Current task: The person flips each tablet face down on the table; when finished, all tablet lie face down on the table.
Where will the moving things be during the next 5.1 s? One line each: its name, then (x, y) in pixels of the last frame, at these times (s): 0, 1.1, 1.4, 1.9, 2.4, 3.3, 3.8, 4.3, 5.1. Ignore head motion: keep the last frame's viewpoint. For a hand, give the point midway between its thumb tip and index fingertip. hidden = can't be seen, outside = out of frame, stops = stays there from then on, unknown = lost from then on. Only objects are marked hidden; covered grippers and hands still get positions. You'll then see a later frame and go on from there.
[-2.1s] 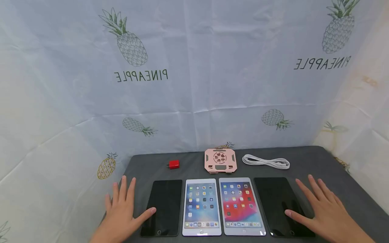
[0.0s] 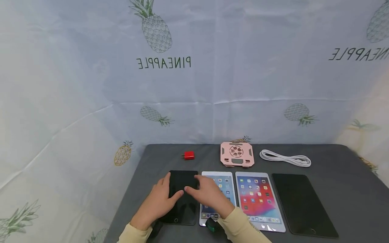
left hand: (174, 184) (174, 185) (175, 185) (174, 183) (175, 180) (182, 184) (183, 185) (181, 181) (177, 178)
right hand: (189, 185) (187, 185) (191, 182) (194, 178) (190, 178) (189, 173) (188, 173) (186, 176) (181, 179)

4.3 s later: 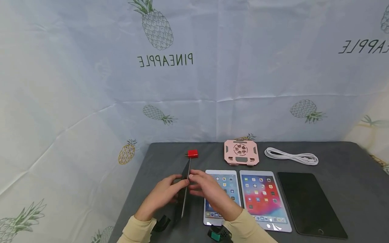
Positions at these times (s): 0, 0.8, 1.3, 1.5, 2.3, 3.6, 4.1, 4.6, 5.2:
black tablet with gray back: (184, 189) (180, 192) (175, 193) (174, 193) (175, 193) (181, 196) stops
left hand: (184, 180) (180, 178) (174, 176) (171, 176) (162, 179) (172, 193) (173, 194) (175, 194) (180, 198)
right hand: (189, 175) (184, 178) (182, 187) (182, 188) (187, 190) (189, 193) (189, 194) (189, 194) (203, 194)

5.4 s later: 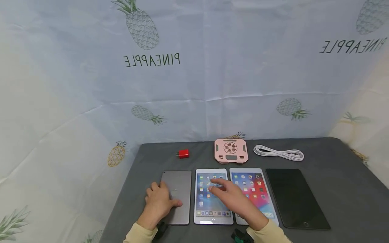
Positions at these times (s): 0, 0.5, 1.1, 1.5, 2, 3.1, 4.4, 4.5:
white and gold tablet with blue wallpaper: (213, 196) (213, 196) (213, 196) (213, 196) (213, 196) (213, 195) (203, 189) (202, 189)
left hand: (171, 197) (192, 190) (206, 195) (207, 195) (209, 196) (208, 192) (207, 184) (206, 184)
right hand: (209, 187) (223, 187) (221, 188) (222, 186) (224, 184) (227, 179) (211, 178) (211, 178)

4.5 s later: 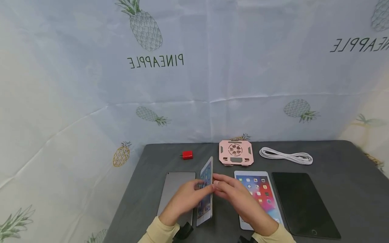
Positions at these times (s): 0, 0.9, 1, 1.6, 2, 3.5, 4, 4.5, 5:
white and gold tablet with blue wallpaper: (205, 192) (200, 189) (198, 189) (205, 192) (210, 193) (215, 199) stops
left hand: (210, 187) (201, 183) (200, 184) (199, 184) (202, 185) (203, 198) (206, 199) (206, 194) (206, 194)
right hand: (214, 180) (205, 192) (204, 192) (212, 190) (220, 187) stops

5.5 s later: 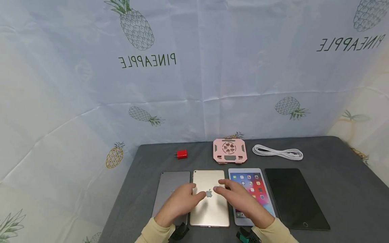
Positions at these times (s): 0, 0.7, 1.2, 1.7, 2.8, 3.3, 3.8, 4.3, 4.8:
white and gold tablet with red wallpaper: (250, 196) (250, 196) (250, 196) (250, 196) (251, 196) (250, 193) (243, 191) (239, 190) (237, 189)
left hand: (200, 192) (220, 187) (240, 190) (243, 192) (242, 191) (244, 189) (245, 189) (244, 187) (242, 184)
right hand: (216, 187) (242, 182) (259, 182) (260, 181) (265, 176) (266, 170) (255, 173) (252, 169) (251, 169)

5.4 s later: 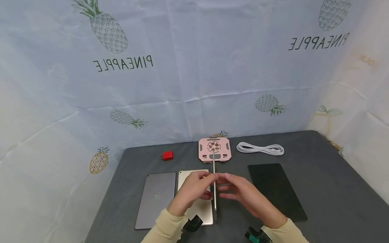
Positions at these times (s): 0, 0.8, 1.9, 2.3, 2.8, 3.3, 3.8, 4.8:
white and gold tablet with red wallpaper: (215, 186) (212, 187) (231, 192) (231, 194) stops
left hand: (218, 178) (214, 179) (218, 188) (219, 191) (217, 189) (217, 185) stops
right hand: (221, 176) (216, 181) (241, 179) (244, 182) (243, 179) (241, 180) stops

